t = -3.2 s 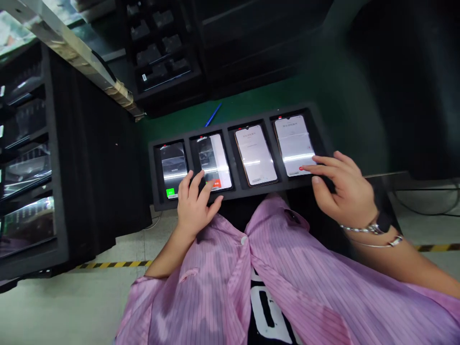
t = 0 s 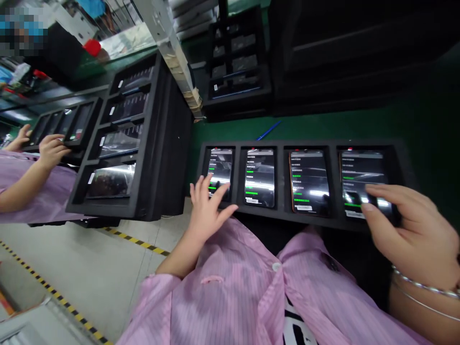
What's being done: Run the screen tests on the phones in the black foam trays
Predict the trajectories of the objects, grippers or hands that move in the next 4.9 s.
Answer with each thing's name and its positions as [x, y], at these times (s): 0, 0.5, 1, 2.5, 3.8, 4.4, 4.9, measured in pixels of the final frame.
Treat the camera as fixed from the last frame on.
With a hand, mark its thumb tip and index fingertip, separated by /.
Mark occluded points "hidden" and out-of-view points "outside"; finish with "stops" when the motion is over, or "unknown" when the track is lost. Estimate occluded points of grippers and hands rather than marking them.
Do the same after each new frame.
left hand: [235, 205]/[228, 184] [263, 180]/[256, 156] [252, 244]/[252, 218] [263, 202]/[252, 173] [257, 207]/[257, 192] [257, 206]/[257, 192] [261, 212]/[259, 195]
right hand: [362, 204]/[362, 191] [305, 177]/[317, 160] [398, 254]/[367, 217] [299, 212]/[310, 185] [284, 210]/[295, 195] [283, 210]/[295, 196] [289, 215]/[301, 200]

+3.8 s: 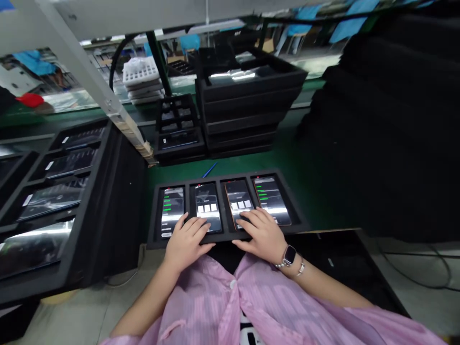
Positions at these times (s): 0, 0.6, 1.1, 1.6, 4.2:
left hand: [213, 241]/[210, 226] [212, 240]/[210, 226] [217, 245]/[213, 229] [226, 229]/[217, 208] [176, 230]/[168, 216]

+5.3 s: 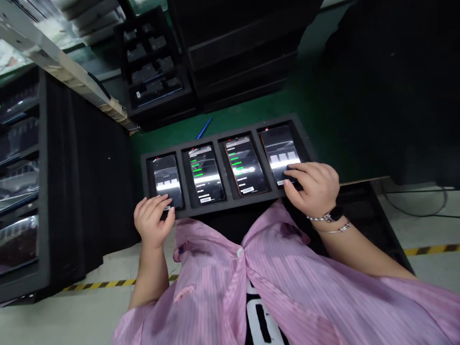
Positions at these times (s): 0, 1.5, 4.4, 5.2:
right hand: [285, 179]/[285, 175] [286, 180]/[285, 177] [240, 204]/[232, 188] [191, 216]/[184, 195]

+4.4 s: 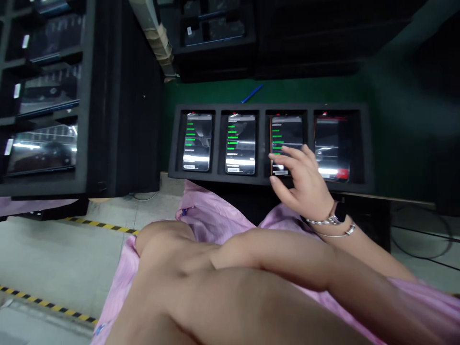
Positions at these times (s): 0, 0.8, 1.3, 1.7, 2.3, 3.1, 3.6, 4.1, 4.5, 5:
right hand: [270, 177]/[268, 159] [218, 173]/[216, 150] [265, 145]/[268, 143] [335, 124]/[330, 125] [330, 130]/[322, 138] [331, 130]/[325, 135] [334, 131]/[328, 135] [290, 182]/[279, 176] [331, 179]/[325, 173] [303, 184]/[299, 177]

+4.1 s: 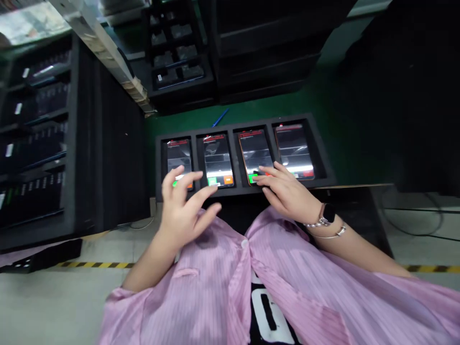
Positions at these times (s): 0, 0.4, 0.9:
left hand: [213, 201]/[210, 189] [193, 199]/[185, 184] [193, 200]/[180, 182]
right hand: [265, 190]/[255, 186] [299, 182]/[292, 178] [275, 191]/[270, 186]

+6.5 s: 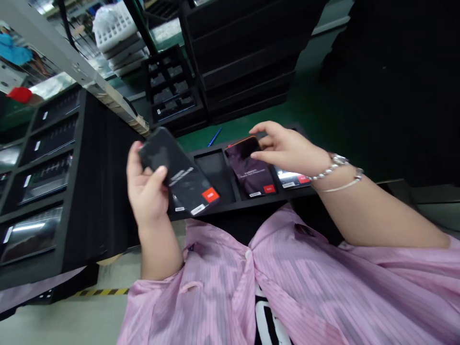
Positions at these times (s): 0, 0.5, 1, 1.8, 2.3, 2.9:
black smartphone with orange edges: [251, 169] [265, 163] [281, 156] [247, 170] stops
black smartphone with dark edges: [178, 172] [214, 179] stops
left hand: [166, 167]/[140, 142] [207, 171]/[196, 152] [218, 214]/[207, 196] [209, 214]/[192, 199] [181, 213]/[177, 204] [180, 210]/[167, 202]

